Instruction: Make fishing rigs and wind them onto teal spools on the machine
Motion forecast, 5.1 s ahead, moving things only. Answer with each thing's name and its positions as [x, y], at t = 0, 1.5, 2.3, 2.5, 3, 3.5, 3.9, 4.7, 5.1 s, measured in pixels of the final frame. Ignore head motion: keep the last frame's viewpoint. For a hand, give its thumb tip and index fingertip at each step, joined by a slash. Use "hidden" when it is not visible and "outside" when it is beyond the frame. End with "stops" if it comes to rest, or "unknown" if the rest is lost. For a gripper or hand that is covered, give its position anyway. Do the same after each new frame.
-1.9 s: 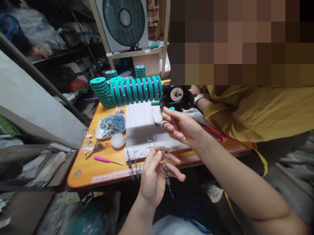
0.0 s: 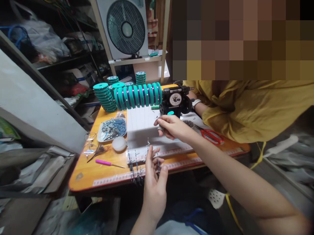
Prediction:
fishing rig with dark sinker: [158, 166] [172, 179] [173, 192] [174, 186] [172, 152] [169, 161] [171, 188] [171, 186] [167, 185]
left hand: [165, 162]/[152, 146] [168, 172]/[178, 188] [167, 183]/[179, 204] [172, 183]/[186, 189] [170, 145]/[179, 150] [168, 148]/[175, 158] [171, 158]/[178, 170] [166, 171]/[183, 178] [167, 170]/[178, 184]
right hand: [157, 122]/[156, 126] [166, 126]/[172, 136] [167, 125]/[174, 137] [167, 125]/[165, 137] [168, 127]/[160, 136] [166, 118]/[175, 131] [167, 117]/[177, 131] stops

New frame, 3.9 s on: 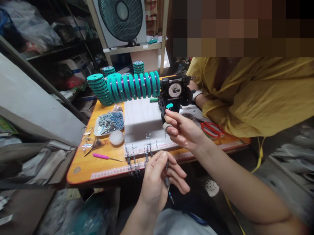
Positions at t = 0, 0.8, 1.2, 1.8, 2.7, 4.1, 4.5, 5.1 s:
fishing rig with dark sinker: [167, 182] [167, 179] [163, 179] [169, 152] [164, 157] [166, 165] [168, 164] [167, 147]
left hand: [168, 152]/[175, 163] [163, 165]/[180, 172] [164, 164]/[174, 178] [165, 152]/[177, 147] [168, 137]/[178, 145] [167, 147]/[176, 158] [167, 141]/[169, 131] [170, 120]/[172, 126]
right hand: [165, 110]/[175, 123] [165, 108]/[176, 123] [167, 108]/[177, 123] [169, 108]/[162, 121] [165, 110]/[174, 122] [167, 107]/[177, 121] [166, 112]/[157, 122] [167, 112]/[160, 123]

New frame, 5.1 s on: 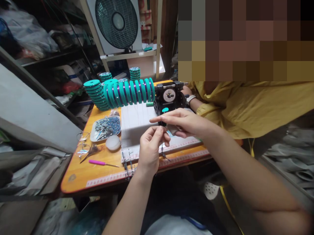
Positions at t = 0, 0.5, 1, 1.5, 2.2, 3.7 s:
fishing rig with dark sinker: [162, 151] [163, 155] [163, 166] [161, 164] hidden [159, 150]
left hand: [164, 125]/[167, 131] [163, 132]/[164, 139] [166, 145]/[165, 151] [159, 143]/[162, 144] [165, 158]/[162, 147] [128, 79]/[126, 90]
right hand: [161, 118]/[155, 128] [161, 108]/[170, 116] [161, 107]/[170, 115] [163, 107]/[171, 116] [168, 103]/[163, 101] unknown

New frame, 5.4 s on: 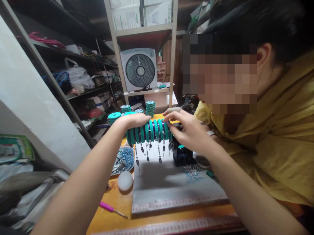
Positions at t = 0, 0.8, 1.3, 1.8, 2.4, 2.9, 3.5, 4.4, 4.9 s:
right hand: [170, 124]/[163, 123] [170, 135]/[163, 136] [172, 144]/[163, 142] [158, 140]/[155, 137] [157, 141]/[155, 140] [160, 143]/[156, 139] [166, 118]/[163, 121] [157, 126]/[153, 122] [159, 124]/[153, 124]

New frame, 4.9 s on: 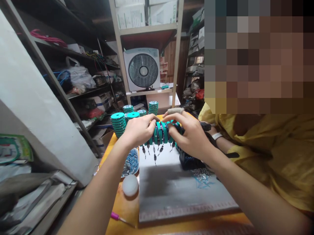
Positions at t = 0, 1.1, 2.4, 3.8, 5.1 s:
left hand: [156, 121]/[158, 122] [157, 123]/[159, 121] [156, 152]/[156, 119] [138, 144]/[142, 125] [139, 139]/[138, 124]
right hand: [169, 125]/[162, 125] [172, 127]/[166, 132] [166, 113]/[159, 115] [199, 176]/[198, 178] [195, 172]/[194, 176]

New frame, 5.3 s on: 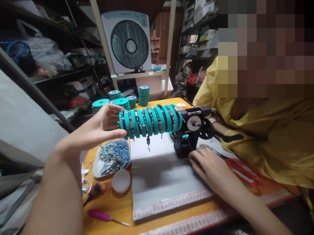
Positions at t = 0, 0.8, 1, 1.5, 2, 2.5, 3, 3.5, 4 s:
left hand: [127, 131]/[125, 113] [126, 138]/[122, 116] [126, 138]/[120, 117] [126, 138]/[121, 117] [126, 139]/[122, 117] [124, 138]/[119, 117] [125, 138]/[120, 117] [125, 138]/[122, 116] [135, 141]/[143, 113]
right hand: [193, 160]/[192, 163] [126, 114]/[123, 117] [125, 116]/[122, 119] [125, 117]/[121, 120] [129, 119]/[122, 123] [129, 123]/[121, 129] [129, 126]/[121, 131] [132, 139]/[124, 134] [221, 155]/[215, 144]

